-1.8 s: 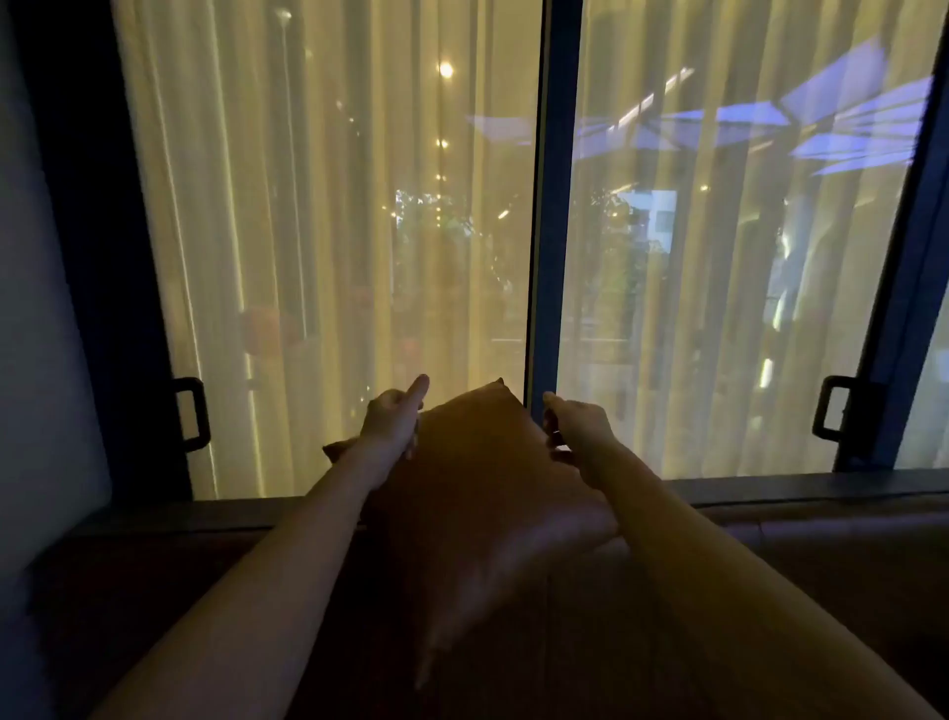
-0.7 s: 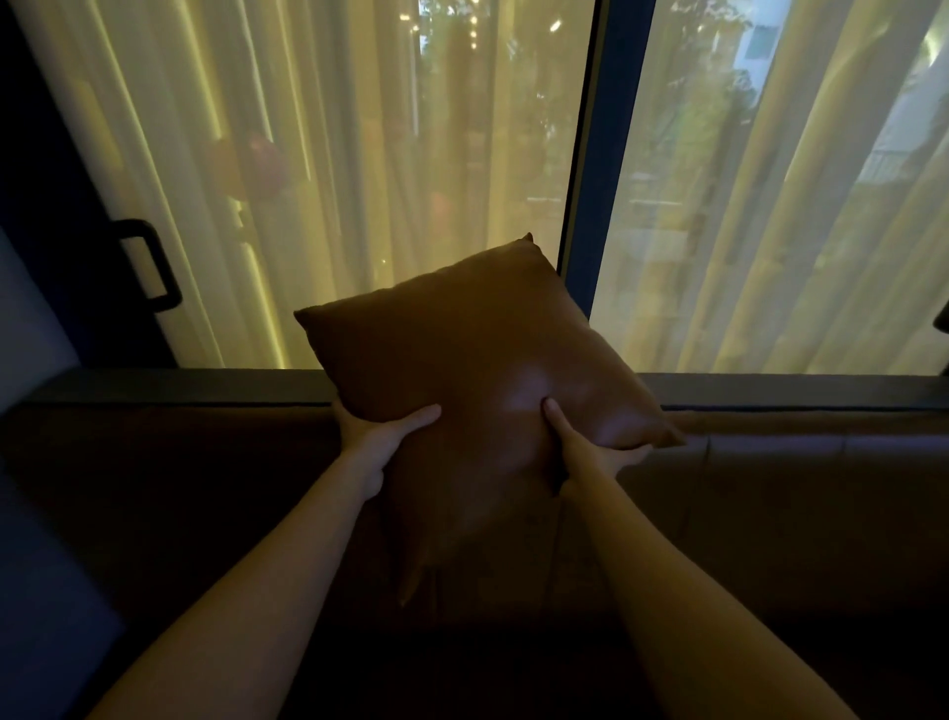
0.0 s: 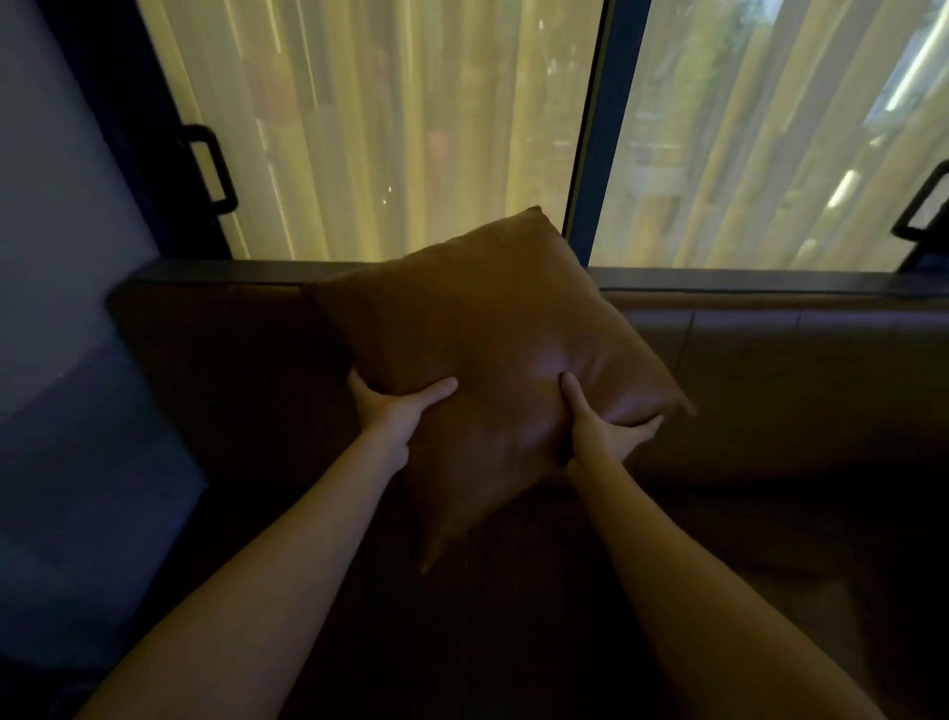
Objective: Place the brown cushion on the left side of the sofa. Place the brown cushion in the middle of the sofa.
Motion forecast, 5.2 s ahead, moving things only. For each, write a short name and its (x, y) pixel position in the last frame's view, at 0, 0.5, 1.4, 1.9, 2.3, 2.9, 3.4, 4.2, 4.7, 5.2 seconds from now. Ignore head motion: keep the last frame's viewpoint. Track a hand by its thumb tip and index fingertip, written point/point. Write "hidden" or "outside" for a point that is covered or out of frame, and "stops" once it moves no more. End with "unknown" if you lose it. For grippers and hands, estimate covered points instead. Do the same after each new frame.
reddish-brown leather cushion: (489, 368) (455, 566) (457, 606) (438, 598) stops
dark brown leather cushion: (778, 646) (778, 646) (778, 646) (778, 646) (778, 646) (778, 646) (775, 688) (699, 594) (691, 596) (680, 568)
left hand: (455, 378)/(361, 358) (420, 583)/(340, 553) (435, 608)/(391, 588) (569, 579)/(548, 570) (718, 584)/(665, 563) (728, 633)/(651, 603) (725, 643)/(637, 610) (668, 544)/(602, 527) (677, 538)/(617, 516) (885, 552)/(822, 529)
right hand: (564, 372)/(657, 414) (518, 581)/(613, 620) (520, 630)/(551, 634) (635, 601)/(651, 594) (803, 607)/(806, 608) (822, 661)/(838, 666) (831, 672)/(855, 667) (757, 566)/(785, 555) (771, 564)/(793, 558) outside

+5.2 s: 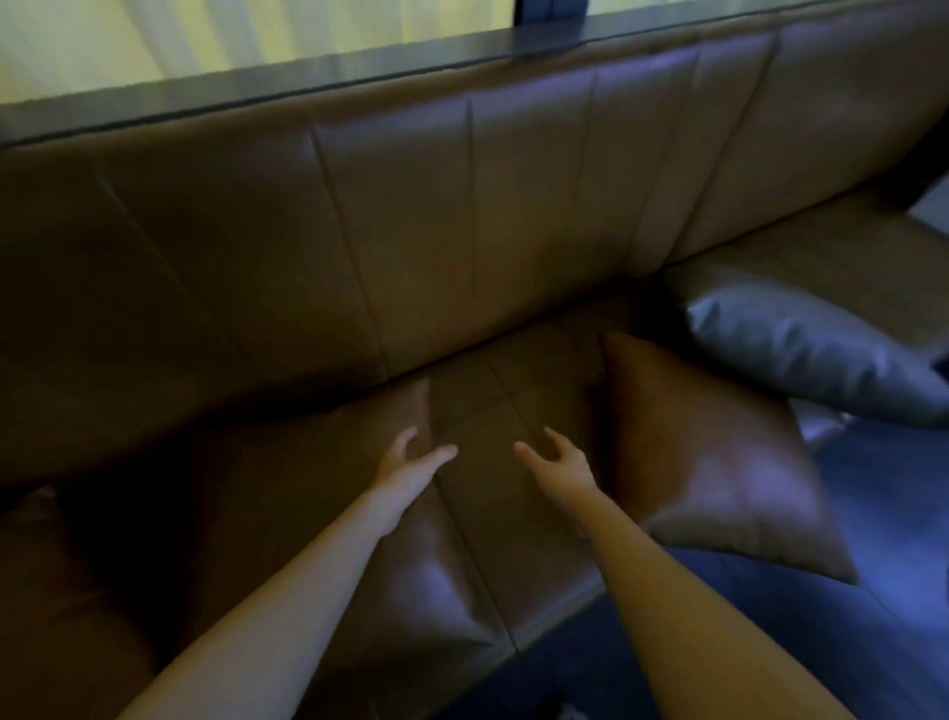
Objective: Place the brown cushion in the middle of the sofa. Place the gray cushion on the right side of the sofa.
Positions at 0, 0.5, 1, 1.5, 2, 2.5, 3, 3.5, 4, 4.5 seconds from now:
reddish-brown leather cushion: (712, 457) (712, 457) (712, 457) (708, 467) (697, 466) (565, 432) (536, 436) (528, 428) stops
left hand: (455, 442)/(417, 427) (687, 426)/(626, 401) (728, 429)/(643, 391) (705, 433)/(616, 401) (692, 423)/(605, 391) (546, 408)/(472, 383) (514, 407)/(446, 391) (607, 364)/(552, 342) (761, 348)/(685, 341) (742, 346)/(659, 351)
right hand: (519, 444)/(549, 422) (734, 438)/(749, 439) (802, 443)/(826, 450) (780, 442)/(803, 444) (765, 442)/(779, 440) (631, 416)/(653, 398) (598, 423)/(626, 399) (682, 365)/(709, 353) (819, 343)/(829, 337) (815, 331)/(820, 322)

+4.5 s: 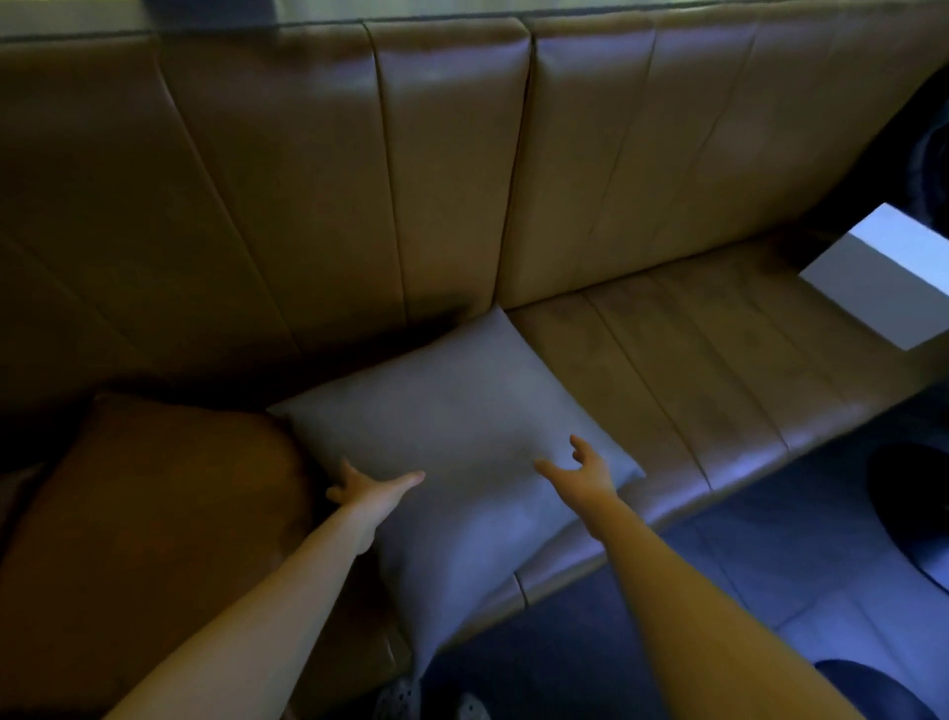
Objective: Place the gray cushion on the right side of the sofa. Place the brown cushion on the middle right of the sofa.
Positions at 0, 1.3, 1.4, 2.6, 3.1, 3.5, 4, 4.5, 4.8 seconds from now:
gray cushion: (452, 460) (497, 417) (496, 417) (447, 289) (447, 302) (451, 300) (483, 290) stops
left hand: (427, 471)/(342, 459) (448, 424)/(380, 411) (453, 414)/(379, 408) (401, 330)/(324, 301) (407, 318)/(329, 301) (362, 304)/(307, 304) (160, 375)/(150, 368) (84, 479)/(45, 474) (86, 505)/(36, 507)
right hand: (535, 458)/(571, 436) (571, 386)/(593, 379) (565, 377)/(588, 376) (525, 274)/(558, 237) (525, 286)/(558, 251) (518, 276)/(554, 250) (301, 334)/(338, 314) (215, 479)/(291, 449) (220, 502)/(321, 471)

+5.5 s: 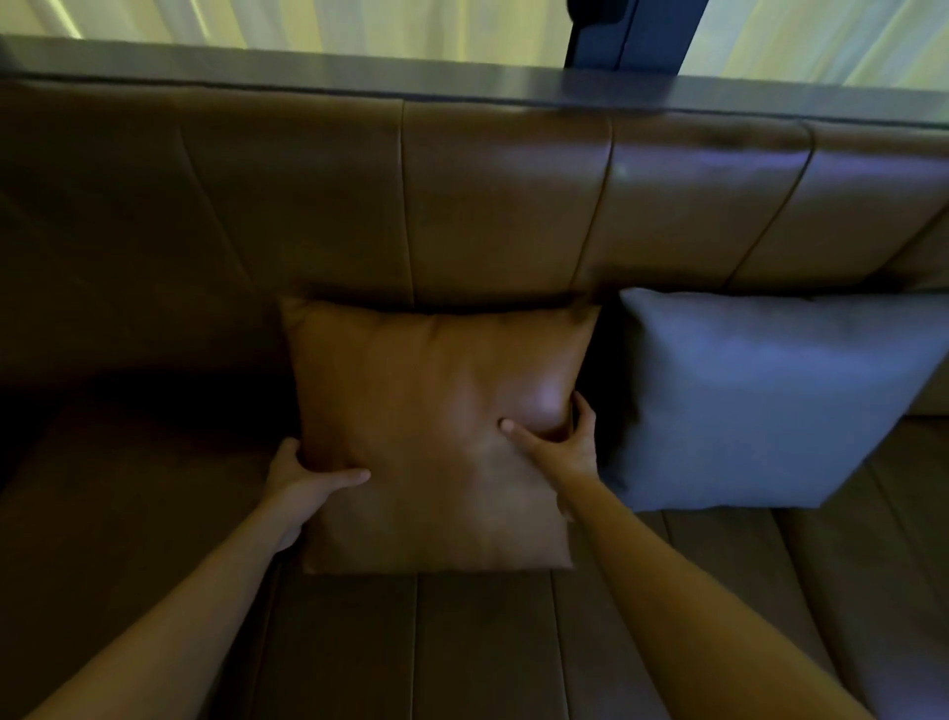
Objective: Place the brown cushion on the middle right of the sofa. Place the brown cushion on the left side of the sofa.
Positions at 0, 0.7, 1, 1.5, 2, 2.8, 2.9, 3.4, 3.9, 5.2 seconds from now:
dark brown leather cushion: (119, 534) (119, 534) (119, 534) (119, 534) (119, 534) (119, 534) (100, 577) (94, 580) (113, 433) (165, 412)
reddish-brown leather cushion: (437, 438) (460, 408) (463, 409) (474, 409) stops
left hand: (380, 468)/(315, 438) (406, 426)/(339, 386) (409, 407)/(332, 379) (282, 361)/(273, 359) outside/(15, 431) outside outside outside/(6, 489) outside outside
right hand: (503, 422)/(576, 388) (536, 398)/(594, 373) (534, 395)/(593, 376) (433, 350)/(464, 347) (169, 423)/(216, 414) (136, 532)/(240, 508) (129, 535)/(247, 508) (132, 541)/(260, 527) (130, 431)/(265, 398) (129, 379)/(188, 371)

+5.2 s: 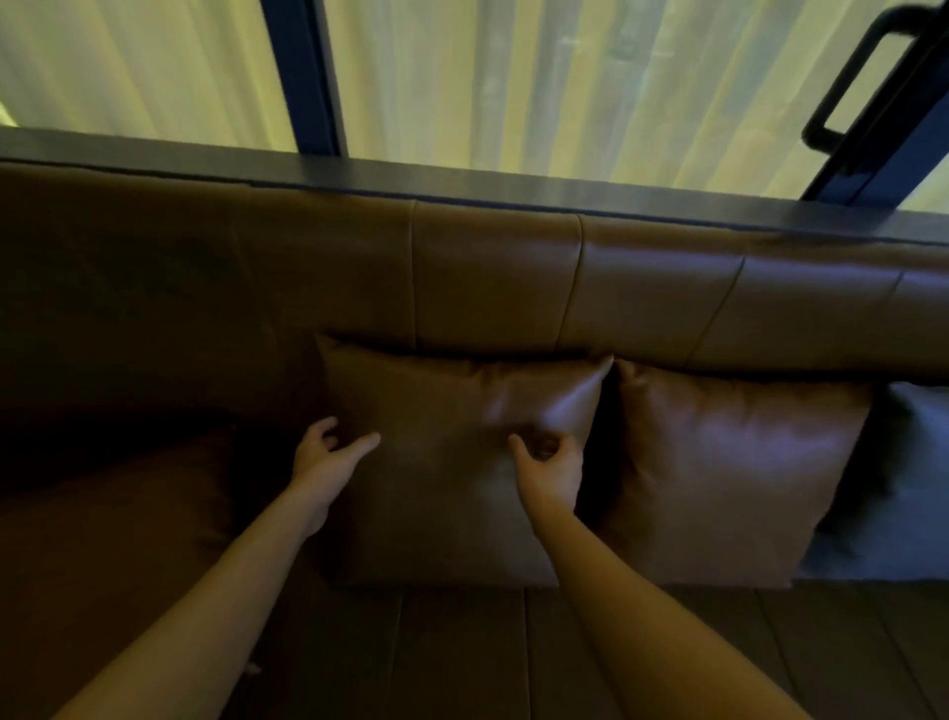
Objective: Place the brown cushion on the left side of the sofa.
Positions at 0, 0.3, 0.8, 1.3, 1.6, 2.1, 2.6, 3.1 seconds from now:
reddish-brown leather cushion: (104, 572) (104, 572) (104, 572) (104, 572) (96, 599) (94, 562) (162, 444) (181, 450)
left hand: (375, 430)/(337, 414) (256, 436)/(240, 417) outside outside outside outside (73, 446)/(28, 391) (99, 447)/(57, 399)
right hand: (516, 438)/(541, 432) (388, 423)/(412, 414) (122, 492)/(175, 483) (123, 536)/(192, 520) (132, 525)/(227, 506) (134, 508)/(237, 498) (198, 436)/(299, 426) (237, 440)/(314, 436)

